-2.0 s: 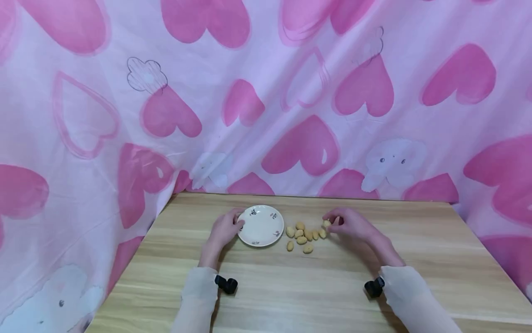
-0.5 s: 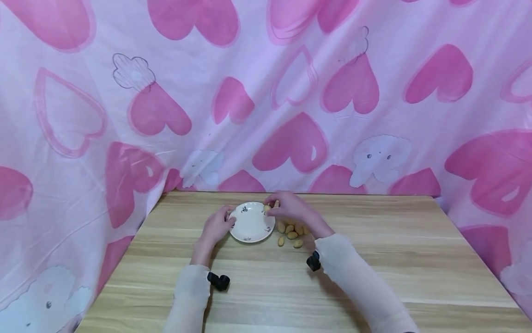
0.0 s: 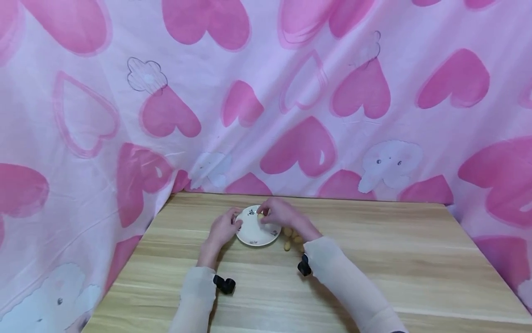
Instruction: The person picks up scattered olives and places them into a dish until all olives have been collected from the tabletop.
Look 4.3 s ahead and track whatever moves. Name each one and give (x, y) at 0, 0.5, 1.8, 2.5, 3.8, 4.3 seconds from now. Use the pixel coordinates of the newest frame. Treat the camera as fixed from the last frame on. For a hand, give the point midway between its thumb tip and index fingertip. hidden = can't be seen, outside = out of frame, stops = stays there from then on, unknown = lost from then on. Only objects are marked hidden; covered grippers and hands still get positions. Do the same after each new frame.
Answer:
right hand: (259, 218) (258, 220) (291, 222) (310, 226) (320, 235) (317, 231)

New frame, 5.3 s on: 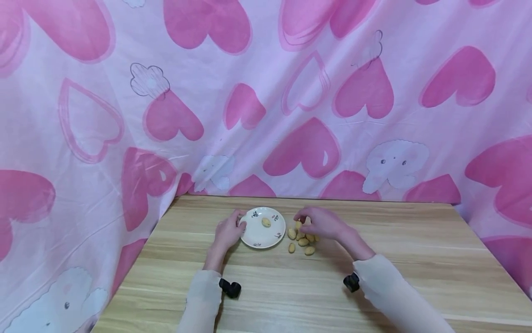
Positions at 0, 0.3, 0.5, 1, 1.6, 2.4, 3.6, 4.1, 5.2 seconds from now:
yellow olive: (298, 225) (290, 224) (285, 223) (277, 224) stops
right hand: (298, 226) (290, 225) (285, 225) (276, 226) (273, 227) (277, 225) (296, 228) (304, 230) (318, 237)

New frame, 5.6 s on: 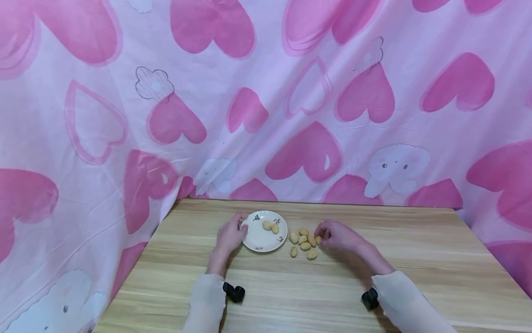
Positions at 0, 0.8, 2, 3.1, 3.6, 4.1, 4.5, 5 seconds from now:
yellow olive: (318, 240) (310, 232) (276, 231) (267, 238) stops
right hand: (320, 242) (311, 233) (275, 233) (267, 239) (275, 240) (287, 242) (297, 248) (304, 250)

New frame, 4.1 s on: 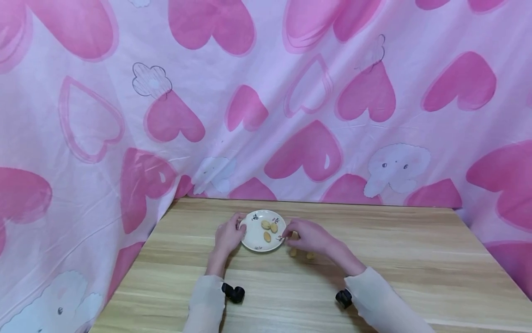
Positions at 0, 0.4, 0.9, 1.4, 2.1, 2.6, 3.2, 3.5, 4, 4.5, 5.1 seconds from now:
yellow olive: (311, 255) (311, 255) (311, 255) (310, 255) (309, 254) (301, 249) (289, 242) (283, 239) (277, 236) stops
right hand: (286, 242) (296, 248) (304, 250) (310, 256) (309, 256) (302, 252) (289, 245) (284, 242) (276, 239) stops

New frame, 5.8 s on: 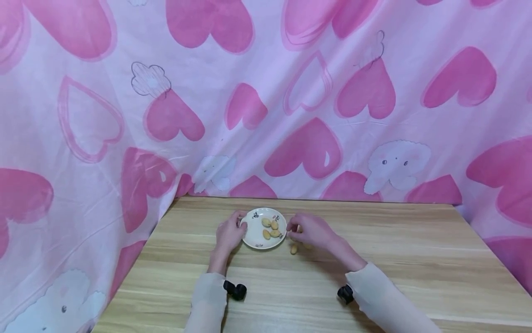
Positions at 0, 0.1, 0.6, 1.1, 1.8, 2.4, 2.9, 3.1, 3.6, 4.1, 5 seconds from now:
yellow olive: (305, 244) (305, 244) (305, 244) (305, 244) (303, 246) (295, 241) (283, 237) (277, 236) (268, 236) (262, 239) (265, 241)
right hand: (289, 235) (291, 237) (300, 239) (306, 245) (304, 249) (295, 244) (283, 239) (278, 239) (267, 239) (262, 242) (271, 241)

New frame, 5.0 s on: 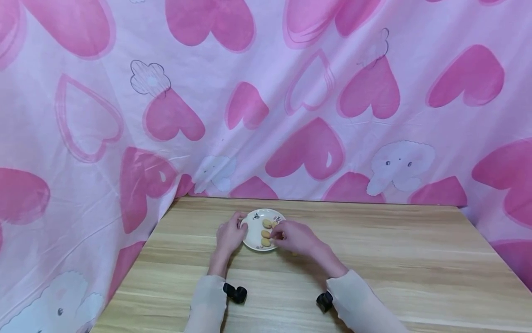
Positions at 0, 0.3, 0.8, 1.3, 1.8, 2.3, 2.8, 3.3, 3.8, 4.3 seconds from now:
yellow olive: hidden hidden hidden hidden (294, 252) (294, 250) (287, 245) (277, 242) (265, 238) (258, 236)
right hand: (272, 243) (278, 243) (286, 246) (291, 251) (294, 256) (293, 255) (286, 249) (277, 245) (263, 241) (255, 240)

